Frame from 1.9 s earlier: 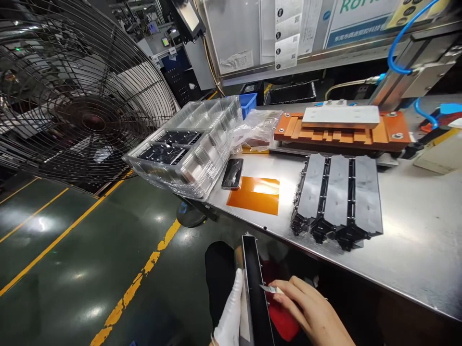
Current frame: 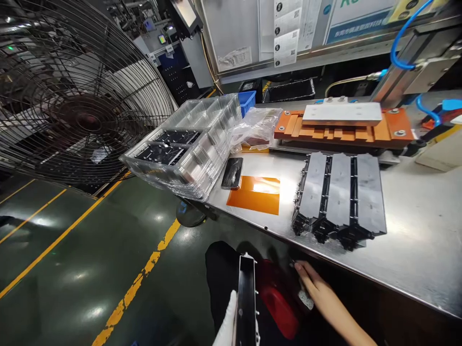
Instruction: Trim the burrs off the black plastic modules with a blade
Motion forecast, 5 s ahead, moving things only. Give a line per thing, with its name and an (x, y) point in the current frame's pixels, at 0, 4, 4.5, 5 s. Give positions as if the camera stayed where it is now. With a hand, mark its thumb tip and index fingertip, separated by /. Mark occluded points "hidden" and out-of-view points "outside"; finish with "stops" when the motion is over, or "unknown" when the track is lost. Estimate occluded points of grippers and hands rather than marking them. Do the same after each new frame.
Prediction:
black plastic module with window: (246, 306) (224, 280) (246, 295) (252, 303)
metal trimming blade: (297, 267) hidden (293, 289) (281, 264)
left hand: (238, 289)/(249, 303) (192, 264)/(207, 248) (237, 269)/(237, 263) (237, 292)/(246, 289)

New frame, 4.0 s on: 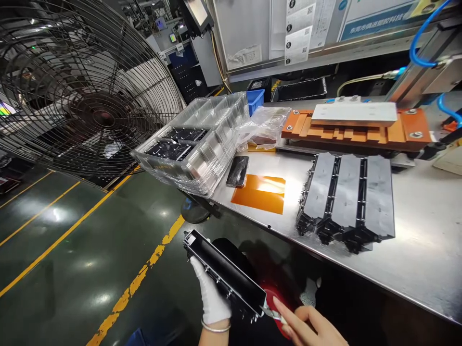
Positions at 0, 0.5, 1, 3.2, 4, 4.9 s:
black plastic module with window: (225, 275) (247, 291) (252, 300) (246, 280) (267, 313) (268, 310)
metal trimming blade: hidden (294, 290) (283, 263) (296, 290) (303, 292) (303, 290)
left hand: (196, 258)/(210, 243) (238, 266)/(239, 261) (237, 288)/(247, 287) (250, 304)/(238, 267) (260, 326)/(253, 280) (263, 338)/(256, 277)

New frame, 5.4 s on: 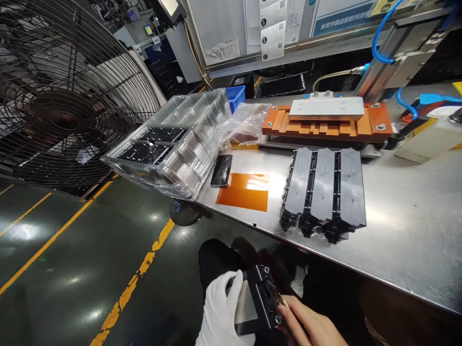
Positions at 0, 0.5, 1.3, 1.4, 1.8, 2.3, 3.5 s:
black plastic module with window: (251, 303) (251, 300) (226, 288) (227, 288) (226, 289) (226, 293) (230, 291)
metal trimming blade: (286, 294) (284, 303) (276, 303) (276, 305) (283, 304) (283, 293) (281, 318)
left hand: (237, 309)/(237, 275) (238, 317)/(236, 274) (222, 298)/(241, 263) (222, 296)/(243, 263) (221, 298)/(243, 264) (222, 304)/(244, 269) (227, 305)/(248, 268)

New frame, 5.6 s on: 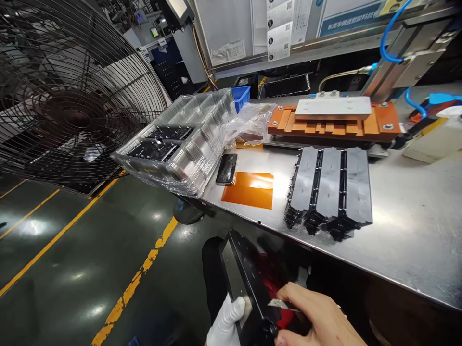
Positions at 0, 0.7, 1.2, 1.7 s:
metal trimming blade: (283, 305) (287, 321) (282, 286) (282, 283)
right hand: (270, 335)/(285, 319) (267, 332)/(296, 331) (271, 295)/(273, 296) (268, 296)/(280, 291)

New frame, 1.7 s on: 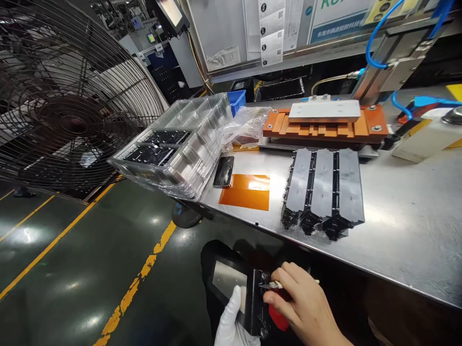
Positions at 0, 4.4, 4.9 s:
black plastic module with window: (238, 291) hidden (210, 277)
metal trimming blade: (280, 284) (268, 279) (272, 283)
right hand: (266, 297)/(278, 292) (272, 284)/(265, 293) (263, 286)/(266, 278)

